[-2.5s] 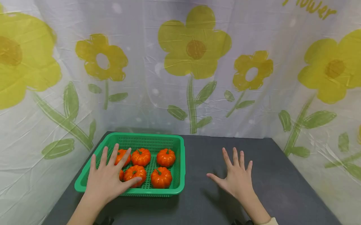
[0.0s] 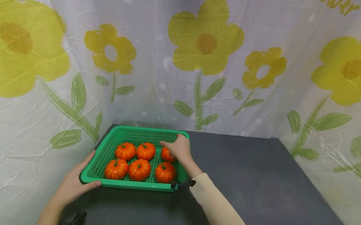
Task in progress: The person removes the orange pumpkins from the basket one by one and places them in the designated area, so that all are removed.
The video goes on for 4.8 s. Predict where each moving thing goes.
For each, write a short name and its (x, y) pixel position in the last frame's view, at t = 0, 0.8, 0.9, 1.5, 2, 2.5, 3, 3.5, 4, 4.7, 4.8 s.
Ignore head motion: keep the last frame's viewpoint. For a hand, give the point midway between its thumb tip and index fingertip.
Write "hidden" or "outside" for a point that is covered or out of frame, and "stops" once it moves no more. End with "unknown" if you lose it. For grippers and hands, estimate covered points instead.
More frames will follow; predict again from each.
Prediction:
small orange pumpkin: (168, 154) (167, 153) (167, 153) (166, 149) (164, 145) (169, 142) (187, 141) (210, 143) (232, 151) (255, 156) (256, 156)
right hand: (166, 138) (163, 157) (163, 158) (161, 156) (162, 144) (168, 141) (187, 139) (210, 143) (232, 151) (254, 155) (255, 155)

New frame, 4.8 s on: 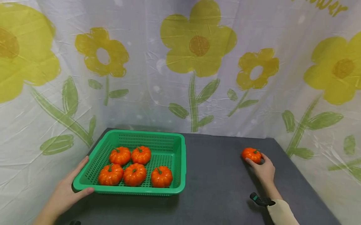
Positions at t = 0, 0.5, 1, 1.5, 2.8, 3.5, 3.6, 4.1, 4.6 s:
right hand: (251, 156) (251, 154) (252, 154) (251, 155) (230, 143) (196, 137) (191, 136) (169, 133) (151, 131)

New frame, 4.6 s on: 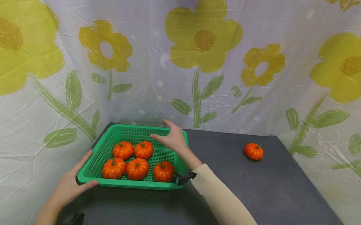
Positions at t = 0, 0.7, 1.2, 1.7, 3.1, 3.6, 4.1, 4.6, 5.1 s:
small orange pumpkin: (143, 150) (143, 150) (143, 149) (144, 149) (164, 135) (188, 133) (217, 138) (232, 144) (233, 148)
right hand: (154, 127) (142, 140) (141, 147) (142, 147) (164, 134) (188, 132) (216, 137) (231, 144) (233, 147)

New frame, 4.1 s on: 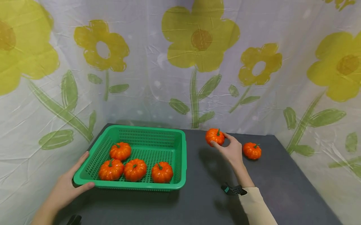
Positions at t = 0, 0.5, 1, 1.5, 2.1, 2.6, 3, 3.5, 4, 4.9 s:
small orange pumpkin: (215, 137) (230, 144) (232, 147) stops
right hand: (214, 137) (229, 143) (231, 147) (230, 147) (232, 147) (230, 142) (216, 141) (198, 140) (178, 140) (144, 140)

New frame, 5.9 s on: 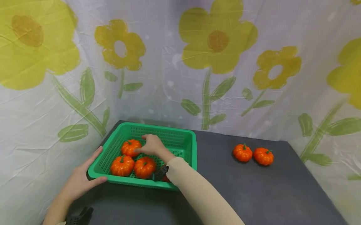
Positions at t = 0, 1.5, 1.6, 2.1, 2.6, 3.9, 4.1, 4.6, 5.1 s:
small orange pumpkin: (131, 148) (137, 145) (136, 145) (150, 137) (182, 134) (224, 151) (223, 153) (223, 151) (222, 150)
right hand: (135, 144) (138, 143) (138, 144) (152, 136) (182, 134) (222, 152) (222, 153) (221, 153) (221, 150)

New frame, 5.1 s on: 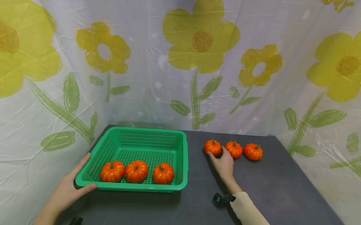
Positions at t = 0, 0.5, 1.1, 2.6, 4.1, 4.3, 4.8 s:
small orange pumpkin: (163, 174) (163, 174) (163, 174) (163, 173) (169, 147) (180, 145) (202, 146)
right hand: (212, 149) (212, 147) (199, 139) (161, 171) (171, 146) (181, 144) (204, 147)

